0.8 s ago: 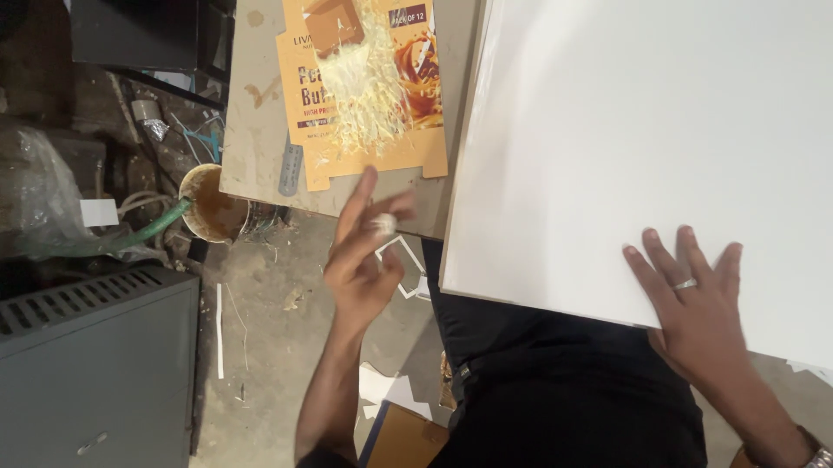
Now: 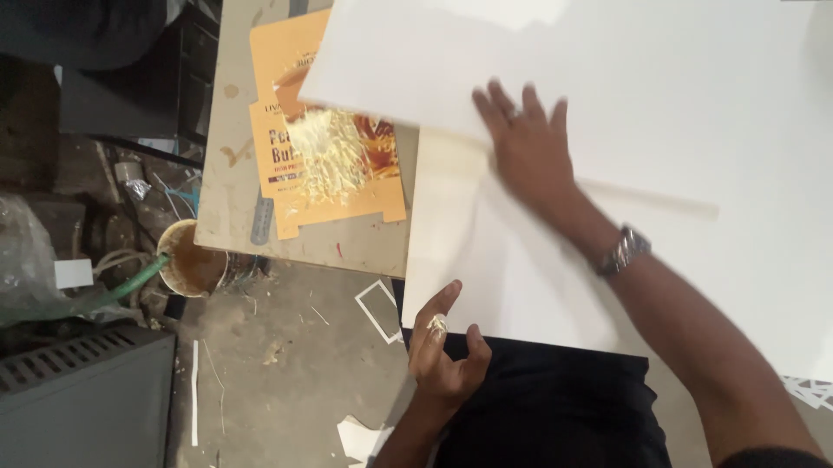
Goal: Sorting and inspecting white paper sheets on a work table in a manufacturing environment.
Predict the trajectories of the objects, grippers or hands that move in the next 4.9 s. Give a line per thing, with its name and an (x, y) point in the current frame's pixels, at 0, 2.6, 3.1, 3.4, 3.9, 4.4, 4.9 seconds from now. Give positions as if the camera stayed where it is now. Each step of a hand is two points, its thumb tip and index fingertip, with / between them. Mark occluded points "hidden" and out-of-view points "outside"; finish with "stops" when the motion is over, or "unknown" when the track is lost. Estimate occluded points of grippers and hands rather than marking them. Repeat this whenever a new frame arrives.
large white paper sheet: (612, 85) outside outside outside outside hidden hidden
left hand: (471, 323)/(440, 317) (356, 244)/(343, 214) (418, 276)/(405, 241) (436, 264)/(430, 221) (394, 140)/(403, 109) (437, 34)/(440, 6) (441, 29)/(447, 8)
right hand: (500, 146)/(482, 91) outside outside outside (505, 80)/(519, 41) (509, 80)/(528, 43) (510, 75)/(530, 38)

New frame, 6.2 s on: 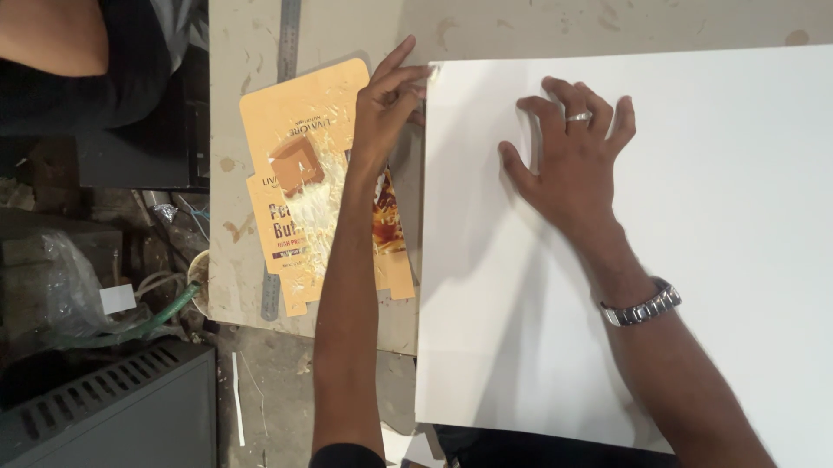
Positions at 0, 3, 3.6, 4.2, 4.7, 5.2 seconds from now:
left hand: (417, 94)/(429, 71) (413, 90)/(419, 68) (408, 110)/(432, 92) (430, 326)/(431, 325) (511, 455)/(490, 411) (512, 445)/(542, 384)
right hand: (506, 150)/(528, 108) (518, 144)/(536, 107) (520, 136)/(542, 102) unknown

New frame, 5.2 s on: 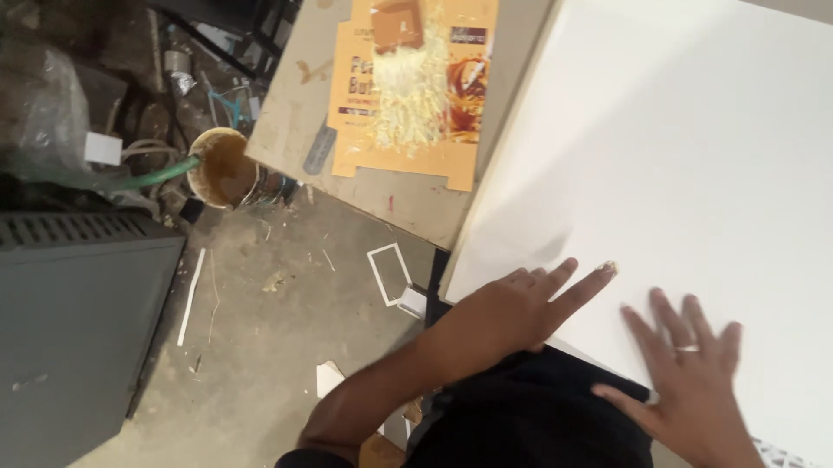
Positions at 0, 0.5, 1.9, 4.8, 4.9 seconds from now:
large white paper sheet: (690, 195) (718, 193) outside hidden hidden
left hand: (539, 341)/(607, 266) (591, 384)/(628, 371) (405, 105)/(396, 66) (578, 246)/(554, 187) (575, 244)/(550, 189)
right hand: (599, 384)/(634, 303) (584, 311)/(608, 253) (742, 7)/outside outside (667, 0)/outside

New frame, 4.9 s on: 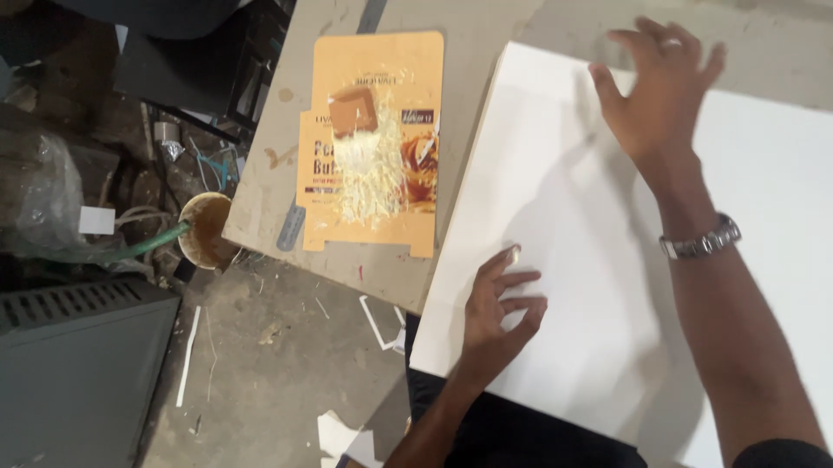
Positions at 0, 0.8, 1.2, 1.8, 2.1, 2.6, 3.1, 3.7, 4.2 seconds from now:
left hand: (540, 308)/(512, 256) (450, 367)/(438, 302) (441, 366)/(443, 300) (452, 285)/(424, 213) (494, 93)/(490, 55) (505, 71)/(509, 42) (491, 73)/(504, 51) (487, 79)/(501, 62) (486, 93)/(500, 72)

